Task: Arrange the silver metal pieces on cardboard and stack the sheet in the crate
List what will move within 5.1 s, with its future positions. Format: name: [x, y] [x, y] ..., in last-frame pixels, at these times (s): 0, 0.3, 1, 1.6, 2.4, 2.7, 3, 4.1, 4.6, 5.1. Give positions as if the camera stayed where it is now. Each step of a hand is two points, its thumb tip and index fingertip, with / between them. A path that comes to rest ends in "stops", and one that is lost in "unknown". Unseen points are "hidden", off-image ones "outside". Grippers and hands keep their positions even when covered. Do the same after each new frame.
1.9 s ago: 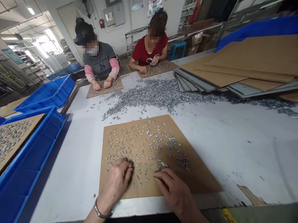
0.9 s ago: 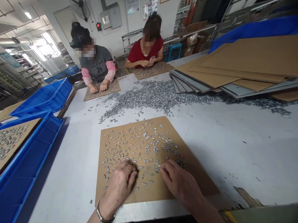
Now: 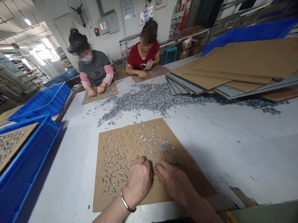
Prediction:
silver metal pieces: [137, 152] [137, 151] [137, 152] [138, 152] [136, 156] [136, 157] stops
left hand: [147, 168]/[150, 172] [147, 168]/[150, 171] [146, 167]/[150, 170] [140, 166]/[143, 167] [120, 170]/[124, 170] [121, 172]/[125, 173] stops
right hand: [158, 168]/[158, 176] [159, 166]/[158, 173] [162, 169]/[162, 176] [166, 173]/[165, 181] [163, 167]/[164, 172] [167, 168]/[168, 176] [158, 163]/[159, 170] [164, 157]/[164, 163] [149, 149]/[150, 154] [150, 144]/[150, 150]

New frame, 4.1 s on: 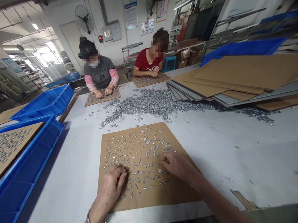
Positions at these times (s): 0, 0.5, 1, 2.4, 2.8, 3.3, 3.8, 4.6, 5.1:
silver metal pieces: [140, 158] [140, 159] [140, 160] [139, 160] [139, 162] [138, 162] [139, 161] [137, 163] [137, 164]
left hand: [125, 172]/[128, 175] [125, 173]/[129, 176] [124, 173]/[128, 176] [124, 173]/[127, 176] [121, 174]/[126, 174] [110, 159]/[113, 163] [121, 138]/[121, 143] [122, 140]/[122, 144] [118, 142]/[120, 146]
right hand: [167, 160]/[167, 166] [152, 152]/[153, 157] [153, 146]/[153, 152] [150, 150]/[151, 155] [140, 146]/[141, 151] [152, 141]/[155, 147] [149, 144]/[151, 150] [144, 144]/[145, 148] [143, 143]/[146, 147]

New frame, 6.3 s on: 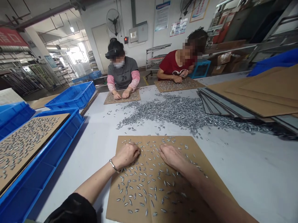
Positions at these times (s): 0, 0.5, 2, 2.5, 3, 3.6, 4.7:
silver metal pieces: [154, 176] [154, 175] [156, 170] [156, 170] [155, 169] [154, 168] [153, 164]
left hand: [137, 151]/[138, 156] [144, 153]/[143, 157] [156, 143]/[154, 139] [154, 142]/[152, 138] [148, 135]/[147, 135] [155, 140]/[152, 136] [142, 133]/[144, 136]
right hand: [162, 151]/[163, 156] [167, 157]/[169, 161] [171, 142]/[167, 145] [178, 149]/[177, 154] [174, 151]/[175, 156] unknown

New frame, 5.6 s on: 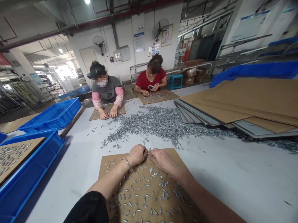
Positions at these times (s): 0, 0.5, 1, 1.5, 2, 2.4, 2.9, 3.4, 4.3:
silver metal pieces: [143, 186] [144, 187] [140, 193] [141, 194] [141, 195] [141, 196] [138, 194] [137, 195] [139, 193]
left hand: [148, 154]/[146, 155] [150, 153]/[146, 151] [124, 155]/[123, 159] [122, 159]/[120, 159] [109, 158]/[108, 162] [103, 162]/[105, 166] [102, 168]/[105, 172] [102, 168]/[105, 170] [99, 164]/[101, 166]
right hand: [152, 157]/[153, 160] [153, 159]/[153, 163] [157, 160]/[160, 166] [166, 166]/[170, 173] unknown

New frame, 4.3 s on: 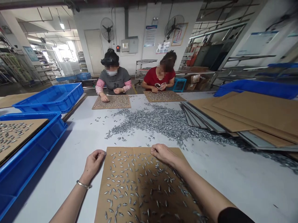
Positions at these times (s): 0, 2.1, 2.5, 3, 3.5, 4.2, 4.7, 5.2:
right hand: [153, 153]/[154, 156] [161, 150]/[161, 155] [161, 148]/[158, 149] [168, 149]/[165, 149] [166, 152]/[165, 155] [165, 153]/[165, 157] [166, 154]/[167, 159] [160, 147]/[160, 151]

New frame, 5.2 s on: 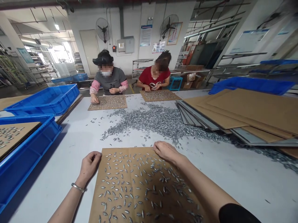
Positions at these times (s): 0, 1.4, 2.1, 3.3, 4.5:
right hand: [155, 147]/[155, 151] [157, 148]/[157, 150] [167, 155]/[167, 158] [161, 152]/[161, 154] [176, 155]/[175, 159]

